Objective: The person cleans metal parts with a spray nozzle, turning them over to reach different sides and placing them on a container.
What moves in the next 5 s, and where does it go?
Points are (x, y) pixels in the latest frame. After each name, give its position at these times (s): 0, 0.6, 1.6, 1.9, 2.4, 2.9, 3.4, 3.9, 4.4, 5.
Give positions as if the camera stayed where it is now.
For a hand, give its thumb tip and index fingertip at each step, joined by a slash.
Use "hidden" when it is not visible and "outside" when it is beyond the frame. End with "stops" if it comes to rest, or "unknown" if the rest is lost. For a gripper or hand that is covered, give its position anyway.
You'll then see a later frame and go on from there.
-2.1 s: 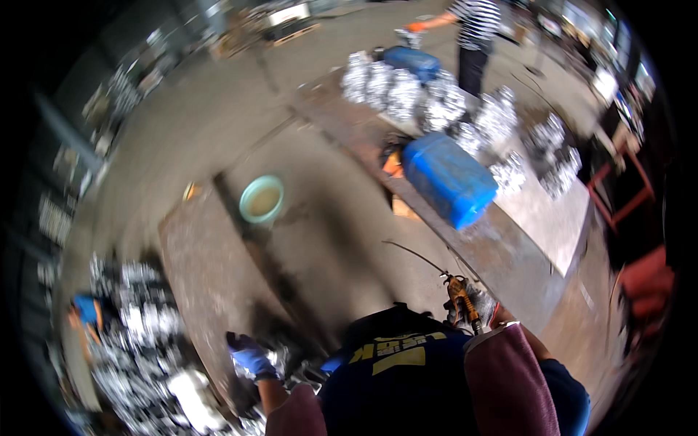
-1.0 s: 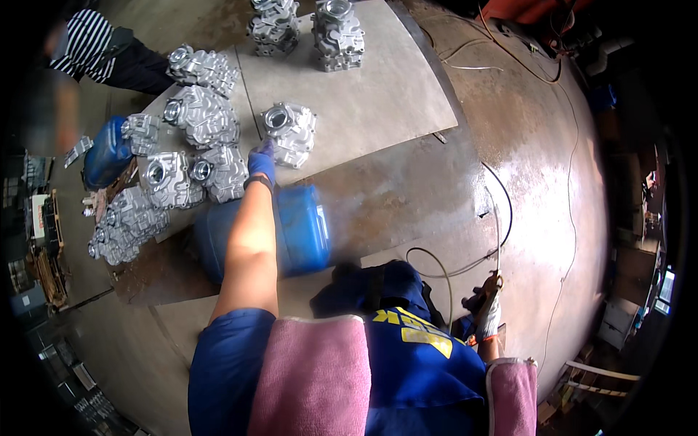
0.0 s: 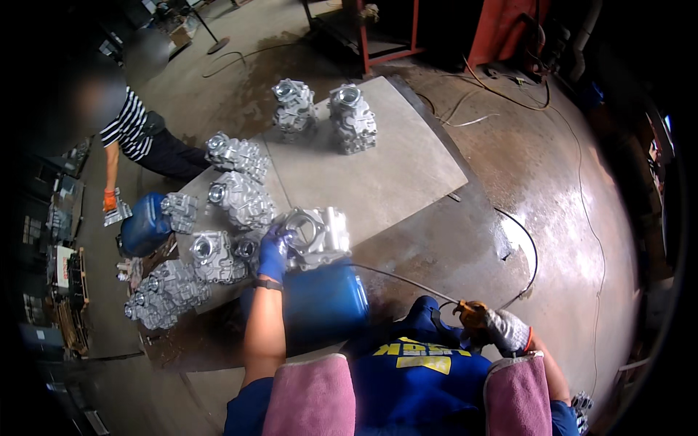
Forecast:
orange spray gun with long nozzle: (472, 314) (461, 326) (455, 309) (440, 311) (444, 311) (447, 317) (465, 328) (458, 332) (452, 331) (447, 318)
silver cast metal housing: (314, 237) (333, 331) (357, 323) stops
left hand: (292, 233)/(288, 220) (291, 320)/(290, 312) (323, 308)/(298, 306) stops
right hand: (487, 311)/(465, 323) (472, 336)/(466, 326) (454, 305)/(453, 319) (440, 299)/(438, 316) (447, 300)/(443, 319) (452, 307)/(445, 326) (470, 317)/(464, 335) (462, 320)/(455, 338) (455, 318)/(452, 339) (449, 309)/(449, 328)

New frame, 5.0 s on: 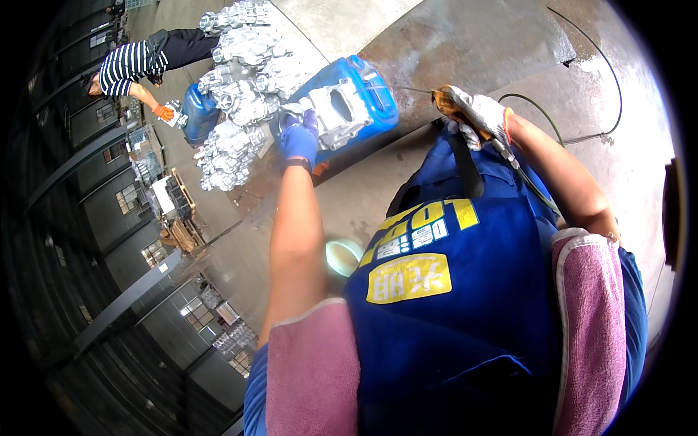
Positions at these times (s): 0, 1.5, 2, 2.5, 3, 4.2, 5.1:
orange spray gun with long nozzle: (449, 106) (446, 118) (434, 118) (453, 104) (442, 129) (449, 127) (429, 111)
left hand: (311, 112)/(294, 119) (314, 134)/(300, 127) (313, 134)/(300, 126) (313, 135)/(299, 126) (315, 133)/(299, 121) (317, 140)/(302, 123) (318, 140)/(304, 122)
right hand: (449, 93)/(456, 120) (452, 102)/(453, 138) (440, 104)/(443, 137) (460, 90)/(455, 121) (447, 113)/(449, 147) (454, 114)/(454, 142) (434, 95)/(425, 119)

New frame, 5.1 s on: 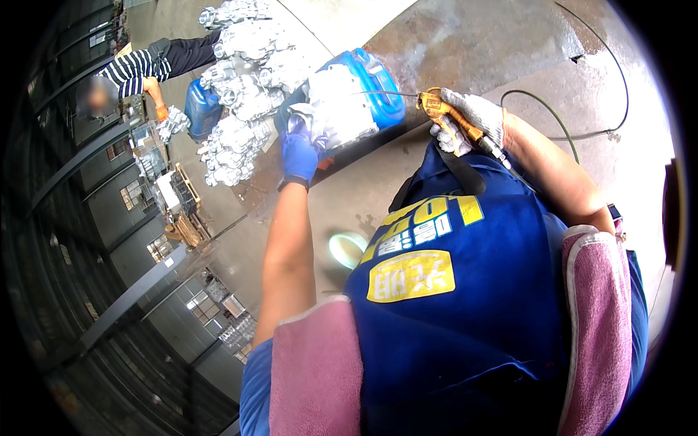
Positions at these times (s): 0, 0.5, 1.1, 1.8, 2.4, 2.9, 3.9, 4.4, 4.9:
orange spray gun with long nozzle: (438, 108) (435, 113) (437, 111) (442, 110) (440, 108) (447, 88) (421, 111) outside (417, 40)
silver cast metal housing: (339, 107) (340, 106) (340, 107) (339, 111) (339, 109) (336, 110) (306, 125) (294, 119) (322, 102)
left hand: (324, 136)/(309, 118) (322, 137)/(307, 120) (323, 138)/(310, 120) (324, 144)/(313, 122) (324, 142)/(313, 121) (293, 129)/(273, 119) (288, 153)/(283, 145) (330, 93)/(314, 101) (284, 127)/(286, 116)
right hand: (443, 92)/(434, 117) (440, 97)/(433, 123) (441, 99)/(440, 126) (449, 96)/(451, 129) (448, 96)/(447, 125) (457, 73)/(447, 102) (422, 101)/(448, 121) outside/(479, 18) (407, 23)/(420, 37)

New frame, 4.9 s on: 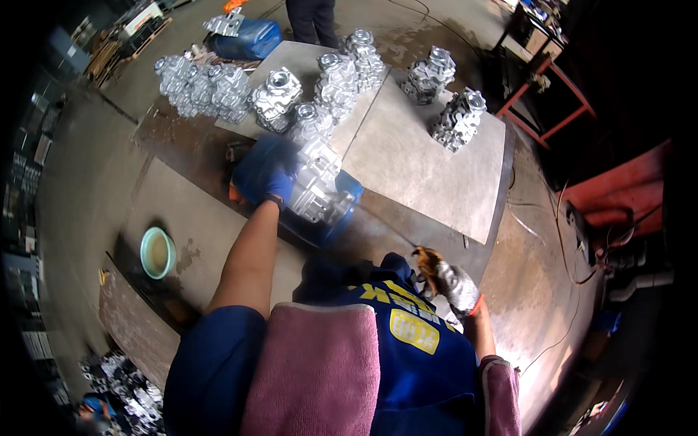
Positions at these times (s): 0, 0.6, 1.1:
orange spray gun with long nozzle: (429, 265) (443, 241) (428, 248)
left hand: (281, 156)/(291, 153) (285, 158)/(282, 168) (276, 163)/(274, 168)
right hand: (441, 261)/(427, 261) (443, 231)/(433, 241) (432, 239)/(416, 246)

